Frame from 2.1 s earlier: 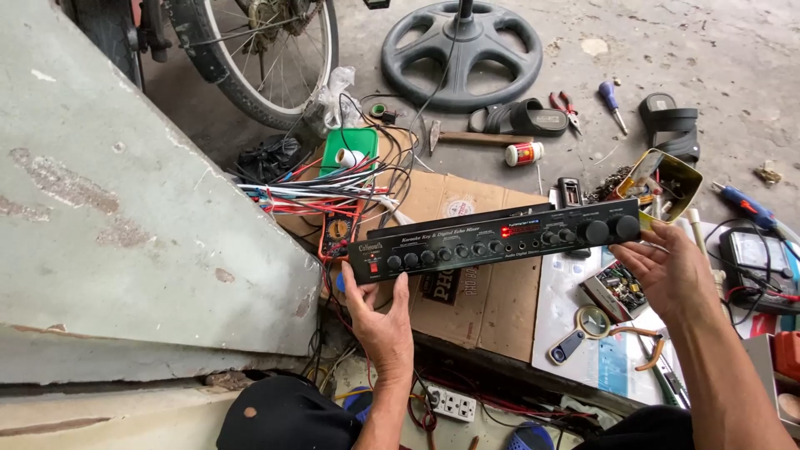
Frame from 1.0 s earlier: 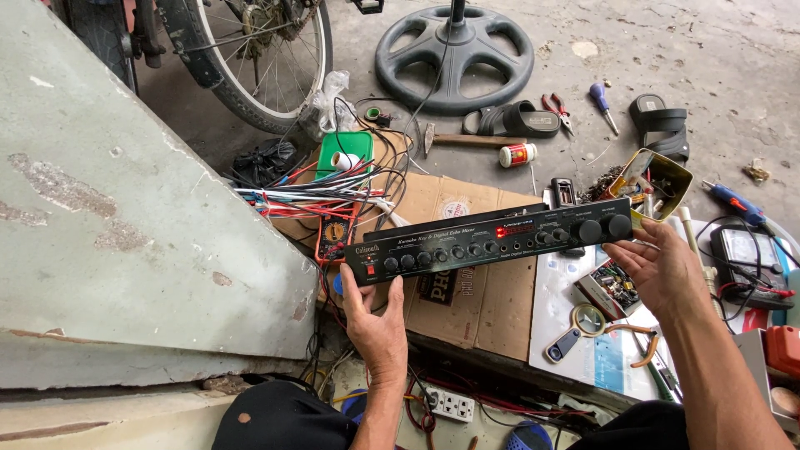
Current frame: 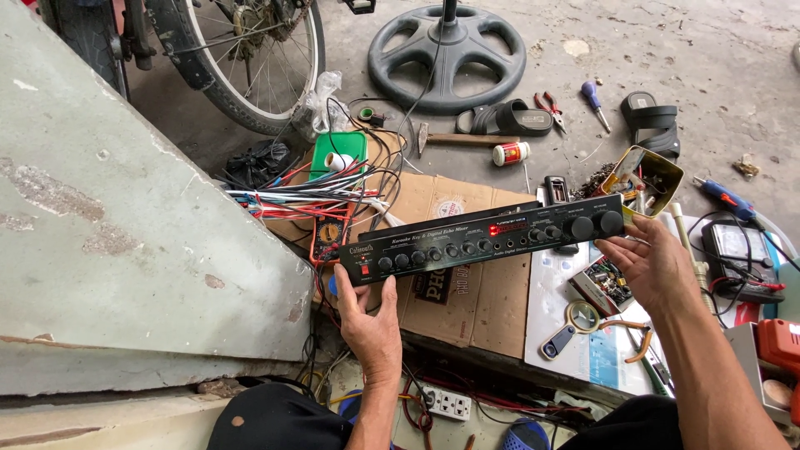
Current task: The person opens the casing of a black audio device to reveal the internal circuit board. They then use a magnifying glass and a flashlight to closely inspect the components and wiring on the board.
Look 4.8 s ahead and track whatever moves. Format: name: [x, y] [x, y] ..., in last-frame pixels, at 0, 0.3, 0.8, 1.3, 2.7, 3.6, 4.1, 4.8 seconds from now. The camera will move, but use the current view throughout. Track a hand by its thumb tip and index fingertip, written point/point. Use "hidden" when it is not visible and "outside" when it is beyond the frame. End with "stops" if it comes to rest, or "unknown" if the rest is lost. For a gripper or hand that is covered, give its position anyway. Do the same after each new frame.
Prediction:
black audio mixer with open casing: [480, 236] [480, 237] [477, 246] [476, 289] [465, 298] [469, 298] [462, 300] [474, 297]
left hand: [391, 283]/[335, 268] [385, 283]/[335, 269] [379, 290]/[335, 276] [351, 340]/[349, 340] [455, 365]/[446, 375] [468, 351]/[471, 350] [466, 351]/[466, 351] [471, 316]/[469, 321]
right hand: [634, 219]/[626, 223] [634, 218]/[626, 224] [638, 227]/[627, 233] [642, 297]/[618, 300] [547, 360]/[561, 360] [573, 357]/[589, 365] [579, 374]/[593, 398] [575, 382]/[551, 392]

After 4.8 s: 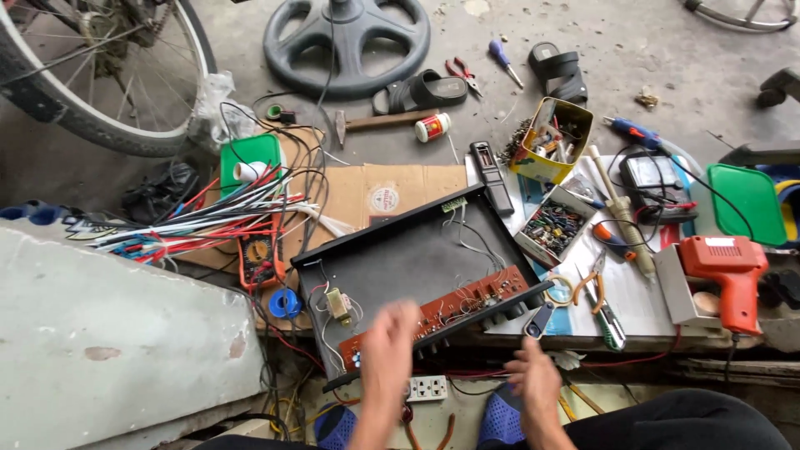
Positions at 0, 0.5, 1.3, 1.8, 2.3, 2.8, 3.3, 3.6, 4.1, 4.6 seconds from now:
black audio mixer with open casing: [415, 285] [414, 287] [416, 253] [396, 257] [385, 285] [390, 347] [374, 365] [369, 360] [369, 353] [372, 345]
left hand: [414, 307]/[417, 310] [390, 231]/[378, 220] [386, 226]/[373, 230] [348, 231]/[365, 228] [356, 248]/[335, 236] [376, 335]/[366, 256] [375, 331]/[342, 252] [367, 329]/[344, 251] [371, 317]/[344, 249] [367, 307]/[346, 246]
right hand: [531, 340]/[512, 354] [449, 325]/[450, 326] [466, 331]/[465, 334] [483, 331]/[462, 326] [480, 319]/[457, 321] [478, 311]/[442, 323] [460, 321]/[419, 316] [457, 323]/[415, 319] [454, 319]/[418, 316] [455, 316]/[420, 314]

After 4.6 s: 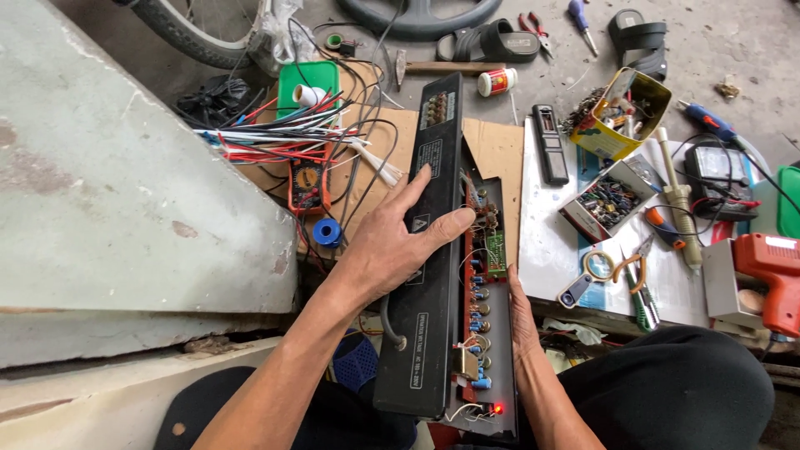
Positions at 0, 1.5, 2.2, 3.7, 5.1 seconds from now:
black audio mixer with open casing: [444, 265] [453, 262] [454, 254] [448, 259] [468, 247]
left hand: [466, 215]/[428, 167] [412, 205]/[388, 193] [413, 204]/[392, 189] [468, 244]/[426, 178] [504, 273]/[469, 172]
right hand: [507, 264]/[468, 258] [545, 268]/[521, 252] [541, 272]/[528, 263] [527, 269]/[499, 270] [489, 299]/[459, 291]

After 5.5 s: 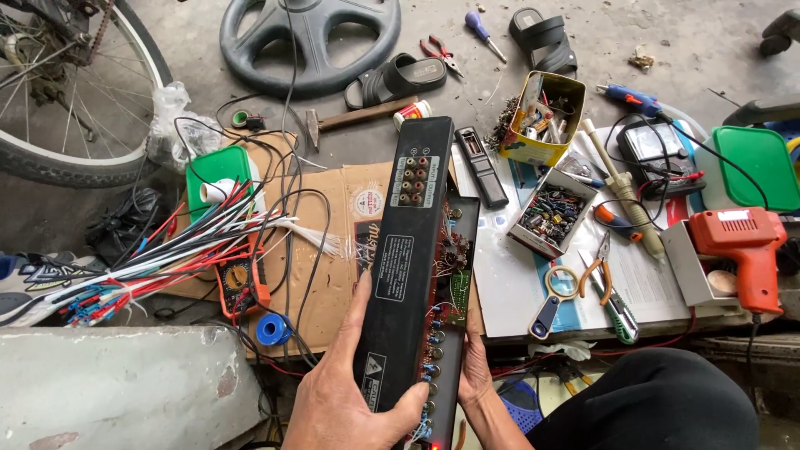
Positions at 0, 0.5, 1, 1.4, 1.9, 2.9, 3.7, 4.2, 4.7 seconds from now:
black audio mixer with open casing: [408, 312] [406, 319] [392, 311] [388, 317] [378, 325] [379, 320] [381, 313] [389, 305] [405, 294]
left hand: [422, 383]/[363, 267] [414, 403]/[356, 281] [365, 365]/[327, 275] [338, 317]/[298, 277] [298, 287]/[292, 295] [309, 273]/[304, 280] [317, 267]/[313, 278] [319, 264]/[326, 274] [336, 269]/[324, 232]
right hand: [466, 334]/[433, 331] [468, 311]/[440, 313] [468, 307]/[457, 285] [474, 308]/[454, 294] [471, 320]/[469, 300] [451, 357]/[479, 307] [443, 350]/[472, 306] [465, 333]/[476, 299] [497, 325]/[464, 334]

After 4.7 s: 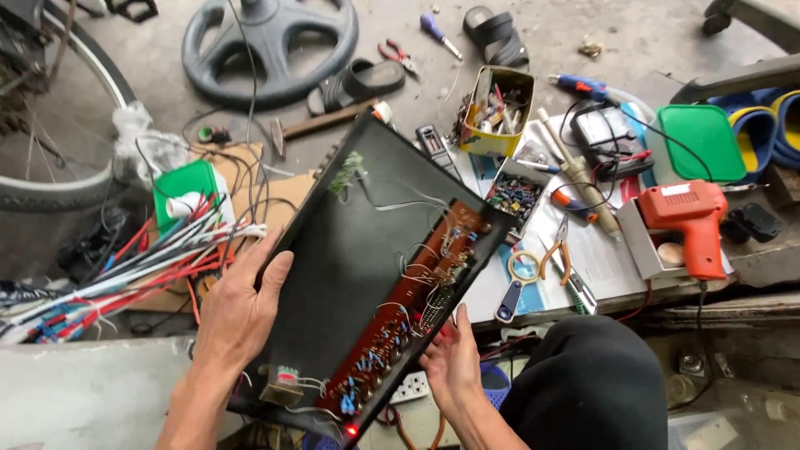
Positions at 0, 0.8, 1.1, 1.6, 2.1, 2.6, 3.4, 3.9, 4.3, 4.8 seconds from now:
black audio mixer with open casing: [365, 281] [351, 298] [375, 311] [388, 330] [377, 315] [381, 305] [370, 297] stops
left hand: [288, 260]/[280, 228] [341, 310]/[317, 254] [369, 311]/[339, 249] [378, 316]/[342, 248] [374, 316]/[334, 239] [382, 314]/[336, 230] [389, 282]/[345, 209] [383, 278]/[342, 212] [386, 283]/[342, 215] [385, 282]/[343, 221]
right hand: [461, 306]/[430, 317] [429, 335]/[417, 339] [445, 324]/[435, 328] [444, 317]/[435, 321] [428, 326]/[416, 332] [408, 337]/[404, 343] [398, 366]/[405, 355] stops

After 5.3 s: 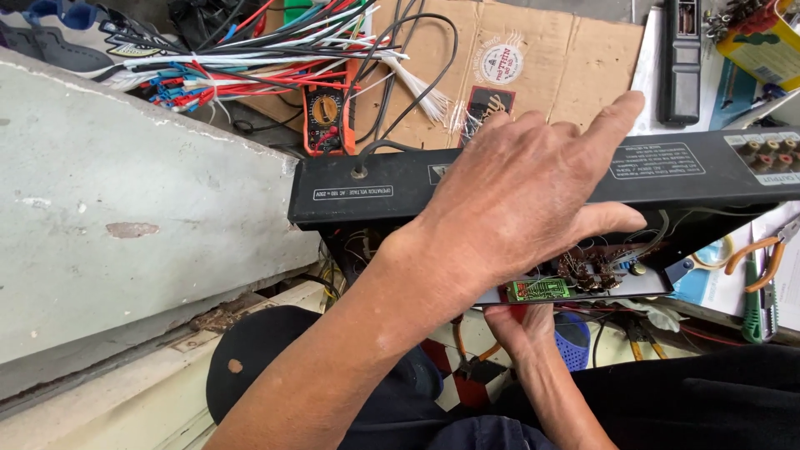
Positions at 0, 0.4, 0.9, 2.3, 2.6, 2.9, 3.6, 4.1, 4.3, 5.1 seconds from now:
black audio mixer with open casing: [535, 212] [530, 215] [525, 215] [514, 205] [520, 204] [518, 206] [516, 200] [509, 186] [508, 187] [489, 205]
left hand: [642, 228]/[627, 97] [632, 231]/[610, 109] [631, 225]/[574, 137] [577, 163]/[540, 84] [576, 160]/[526, 116] [583, 166]/[519, 126] [566, 144]/[513, 122] [513, 102]/[502, 100] [501, 78]/[488, 95] [440, 87]/[415, 142]
right hand: [508, 274]/[522, 272] [505, 274]/[518, 272] [507, 277]/[517, 274] [536, 256]/[531, 263] [531, 262]/[533, 263] [532, 261]/[534, 266] [531, 261]/[532, 258] [566, 268]/[560, 269] [603, 245]/[567, 260] [623, 242]/[580, 230]

